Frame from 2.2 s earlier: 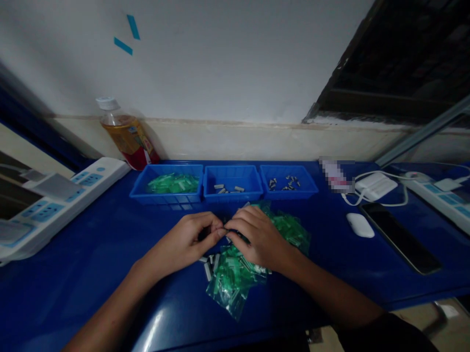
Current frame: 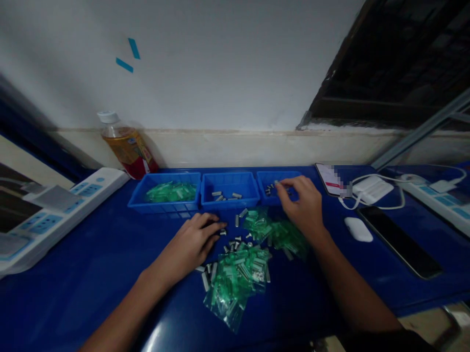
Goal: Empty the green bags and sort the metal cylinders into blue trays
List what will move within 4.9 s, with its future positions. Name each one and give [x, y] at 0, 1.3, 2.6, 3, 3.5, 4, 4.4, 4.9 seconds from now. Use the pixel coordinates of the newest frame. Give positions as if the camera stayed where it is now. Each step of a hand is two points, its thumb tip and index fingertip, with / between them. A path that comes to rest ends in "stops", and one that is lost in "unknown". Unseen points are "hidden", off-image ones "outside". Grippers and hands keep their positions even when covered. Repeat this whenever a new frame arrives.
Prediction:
small silver screw: [223, 233] [226, 236] [286, 183] hidden hidden hidden hidden hidden
small silver screw: hidden hidden hidden hidden [224, 241] [228, 231] [257, 198] [277, 188]
silver metal cylinder: [237, 221] [237, 221] [237, 221] [237, 221] [237, 221] [237, 221] [237, 221] [226, 226]
left hand: [217, 235]/[227, 227] [224, 232]/[218, 230] [219, 243]/[222, 240] [219, 242]/[231, 234] [222, 243]/[228, 237] [227, 235]/[225, 238] [231, 229]/[239, 219] [224, 229]/[229, 227]
right hand: [277, 188]/[277, 189] [227, 239]/[225, 235] [288, 184]/[288, 183] [254, 203]/[252, 203] [238, 222]/[235, 223] [232, 235]/[228, 229] [260, 203]/[258, 202] [276, 189]/[276, 186]

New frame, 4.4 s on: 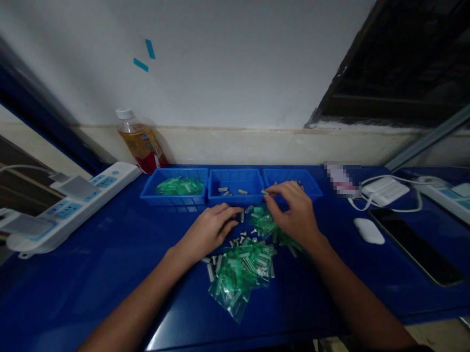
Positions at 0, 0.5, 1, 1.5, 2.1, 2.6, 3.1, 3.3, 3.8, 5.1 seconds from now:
small silver screw: [264, 193] [283, 184] hidden hidden hidden hidden hidden hidden hidden hidden
silver metal cylinder: [242, 217] [232, 220] [239, 222] [237, 221] [258, 183] [231, 185] [227, 186] [218, 192] [217, 195] [217, 195]
silver metal cylinder: [249, 209] [249, 209] hidden hidden [249, 209] [245, 213] [240, 219] [239, 220] [238, 220] [242, 222]
left hand: [237, 223]/[245, 214] [230, 222]/[235, 221] [235, 219]/[235, 215] [233, 216]/[234, 224] [239, 221]/[254, 212] [242, 219]/[246, 212] [239, 221]/[238, 219] [238, 220]/[238, 221] [236, 215]/[234, 229] [242, 227]/[244, 222]
right hand: [266, 197]/[264, 197] [283, 186]/[283, 183] [241, 226]/[236, 220] [239, 225]/[235, 219] [260, 185]/[258, 184] [231, 187]/[226, 186] [230, 186]/[224, 188] [224, 188]/[217, 190] [246, 225]/[241, 215] [250, 223]/[245, 224]

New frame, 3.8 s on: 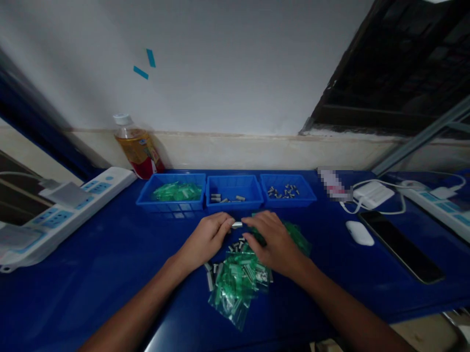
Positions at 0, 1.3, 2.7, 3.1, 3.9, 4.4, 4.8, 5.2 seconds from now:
silver metal cylinder: [237, 225] [241, 227] [225, 195] [215, 193] stops
silver metal cylinder: hidden hidden [207, 264] [206, 260] [214, 227] [219, 227] [224, 191] [216, 190]
left hand: [235, 220]/[233, 234] [242, 232]/[243, 227] [204, 268]/[213, 268] [203, 260]/[211, 262] [212, 230]/[216, 228] [213, 226]/[211, 227] [216, 253]/[220, 256] [208, 252]/[214, 253]
right hand: [245, 230]/[240, 220] [249, 228]/[244, 230] [229, 191]/[229, 194] [221, 193]/[215, 193] [222, 193]/[215, 189] [223, 228]/[221, 227] [230, 190]/[229, 191] [223, 192]/[217, 192]

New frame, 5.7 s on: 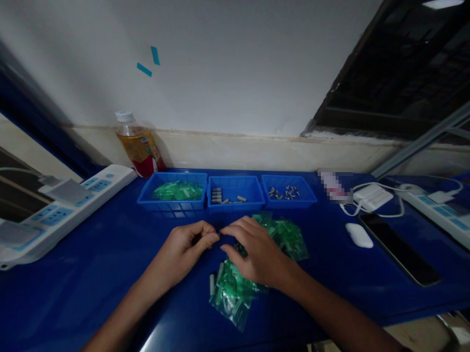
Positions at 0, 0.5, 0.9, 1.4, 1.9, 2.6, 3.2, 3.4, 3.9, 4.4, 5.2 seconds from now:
small silver screw: [219, 235] [225, 234] [226, 233] [252, 207] [289, 189] hidden hidden hidden hidden hidden hidden
small silver screw: hidden hidden hidden hidden hidden [232, 227] [245, 219] [244, 220] [240, 226] [284, 192] hidden
left hand: [220, 234]/[214, 246] [222, 236]/[226, 232] [222, 236]/[225, 236] [227, 243]/[233, 237] [227, 247]/[236, 243] [229, 228]/[227, 232] [243, 224]/[247, 219] [242, 237]/[241, 224] [239, 223]/[236, 229] [234, 238]/[239, 233] [241, 227]/[239, 224]
right hand: [225, 244]/[220, 235] [232, 237]/[228, 240] [227, 241]/[225, 234] [256, 210]/[253, 213] [291, 190]/[292, 192] [237, 239]/[233, 226] [248, 220]/[250, 222] [246, 219]/[245, 227] [244, 230]/[239, 226] [286, 191]/[285, 192] [247, 226]/[245, 227]

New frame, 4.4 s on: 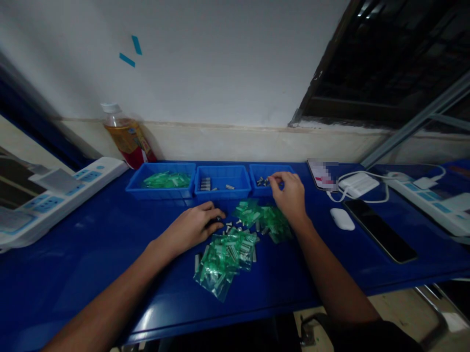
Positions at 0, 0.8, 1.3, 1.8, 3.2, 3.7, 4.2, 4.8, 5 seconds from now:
small silver screw: hidden [224, 207] [227, 208] [242, 193] hidden hidden hidden hidden hidden
small silver screw: hidden hidden hidden hidden [224, 206] [224, 206] [232, 202] [263, 180] hidden
left hand: [220, 222]/[225, 219] [223, 209]/[222, 208] [223, 213]/[226, 207] [224, 218]/[237, 209] [221, 210]/[224, 202] [220, 210]/[221, 207] [220, 215]/[224, 216] [208, 223]/[220, 222] [211, 221]/[219, 220]
right hand: [270, 178]/[270, 179] [230, 209]/[228, 211] [230, 205]/[229, 214] [249, 192]/[246, 194] [229, 209]/[226, 210] [227, 210]/[224, 206] [237, 202]/[238, 205] [264, 181]/[264, 184] [245, 194]/[243, 197]

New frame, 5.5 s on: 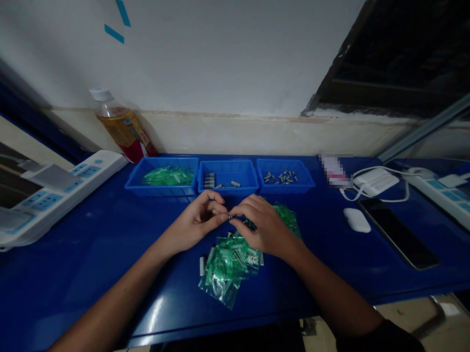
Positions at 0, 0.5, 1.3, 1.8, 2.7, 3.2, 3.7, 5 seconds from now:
small silver screw: [230, 216] [286, 174] hidden hidden hidden hidden hidden hidden
small silver screw: hidden [228, 235] [224, 207] [252, 189] hidden hidden hidden hidden
small silver screw: hidden hidden hidden hidden [233, 213] [237, 204] [272, 177] hidden
left hand: [228, 217]/[222, 204] [226, 234]/[232, 237] [217, 211]/[220, 211] [224, 218]/[227, 218] [234, 216]/[232, 213] [238, 206]/[230, 199] [246, 226]/[244, 223] [247, 225]/[253, 226]
right hand: [232, 221]/[230, 219] [288, 174]/[288, 169] [228, 216]/[231, 211] [255, 193]/[256, 193] [246, 199]/[245, 194] [238, 208]/[237, 205] [272, 180]/[271, 175] [276, 178]/[277, 175]

